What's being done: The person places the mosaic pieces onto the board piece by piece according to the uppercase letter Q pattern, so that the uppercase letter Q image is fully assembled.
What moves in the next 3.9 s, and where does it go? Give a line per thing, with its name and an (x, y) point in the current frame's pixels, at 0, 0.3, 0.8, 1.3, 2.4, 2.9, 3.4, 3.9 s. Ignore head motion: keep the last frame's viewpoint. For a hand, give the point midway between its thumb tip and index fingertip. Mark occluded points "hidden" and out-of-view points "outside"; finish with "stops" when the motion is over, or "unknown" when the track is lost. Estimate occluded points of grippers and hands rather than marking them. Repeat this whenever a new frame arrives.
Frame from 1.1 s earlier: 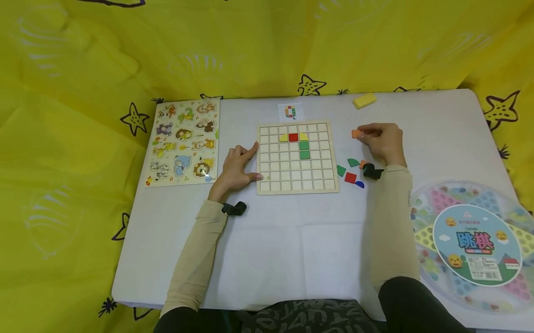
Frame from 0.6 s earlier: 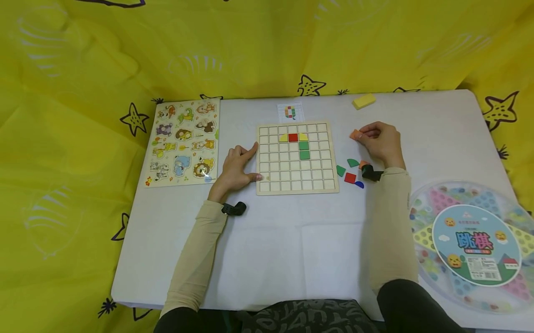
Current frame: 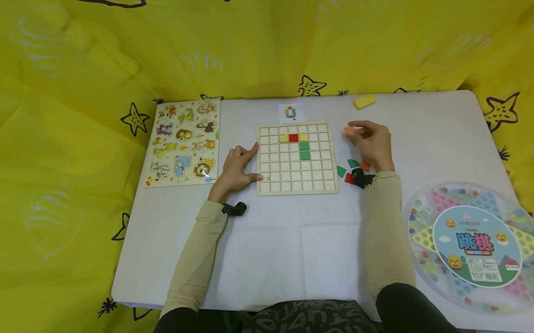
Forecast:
orange square tile: (349, 131) (338, 130) (315, 133) (296, 139) (285, 147) stops
right hand: (353, 128) (342, 128) (320, 132) (302, 139) (289, 146) stops

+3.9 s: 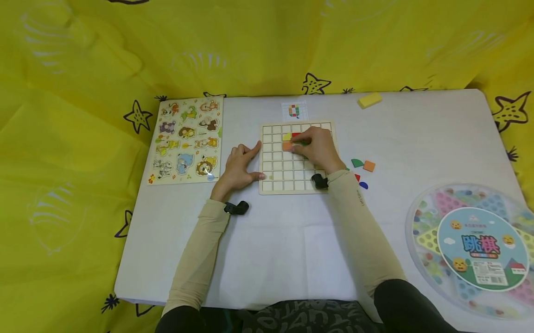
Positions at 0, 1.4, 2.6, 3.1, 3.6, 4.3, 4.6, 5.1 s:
orange square tile: (369, 166) (370, 165) (372, 161) (361, 150) (335, 145) (305, 147) (297, 149) (290, 151)
right hand: (296, 145) (377, 162) (378, 162) (368, 149) (342, 145) (311, 147) (303, 150) (296, 151)

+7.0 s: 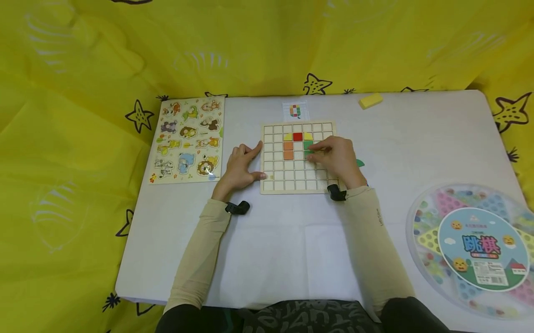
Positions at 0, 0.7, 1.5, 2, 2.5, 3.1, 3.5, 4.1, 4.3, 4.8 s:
green quarter-circle tile: (346, 170) (346, 170) (346, 169) (349, 163) (341, 157) (320, 156) (308, 157) (292, 162) stops
right hand: (313, 153) (354, 170) (352, 173) (357, 165) (350, 156) (327, 155) (314, 157) (298, 162) (296, 164) (294, 165)

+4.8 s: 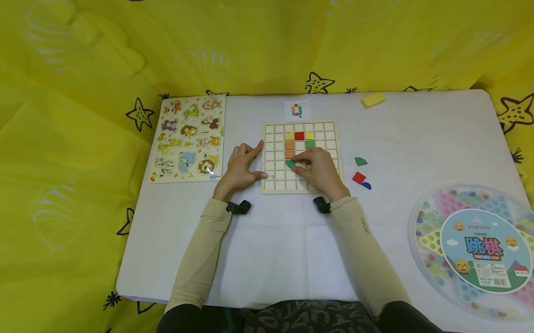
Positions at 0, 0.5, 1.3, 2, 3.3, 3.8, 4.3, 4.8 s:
red square tile: (359, 178) (359, 178) (359, 177) (360, 176) (344, 165) (328, 161) (312, 160) (302, 163)
right hand: (296, 165) (295, 165) (341, 164) (361, 177) (348, 164) (333, 161) (316, 162) (307, 163)

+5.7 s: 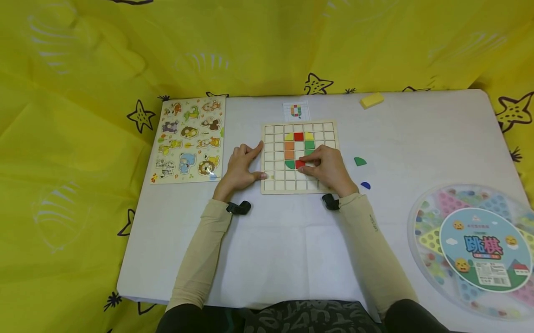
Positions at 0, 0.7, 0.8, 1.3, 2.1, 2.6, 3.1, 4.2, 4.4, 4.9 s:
green quarter-circle tile: (360, 161) (360, 163) (360, 163) (361, 164) (363, 163) (365, 156) (352, 155) (323, 160) (319, 161) (312, 162)
right hand: (304, 165) (340, 156) (348, 156) (360, 165) (364, 165) (362, 156) (352, 153) (328, 161) (324, 161) (316, 163)

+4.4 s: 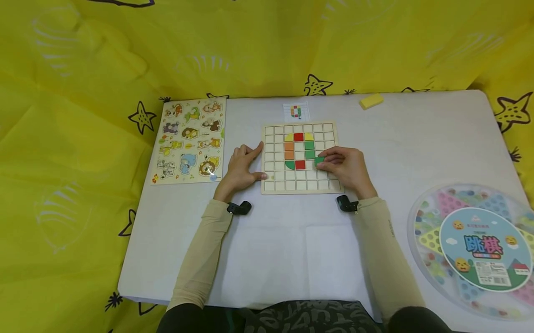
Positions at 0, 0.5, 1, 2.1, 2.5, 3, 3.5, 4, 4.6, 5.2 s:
blue semicircle tile: (365, 185) (365, 185) (365, 185) (365, 185) (365, 184) (365, 181) (360, 171) (349, 171) (318, 173) (311, 174)
right hand: (323, 161) (316, 163) (314, 164) (363, 173) (370, 185) (372, 183) (367, 172) (352, 171) (323, 174) (316, 177)

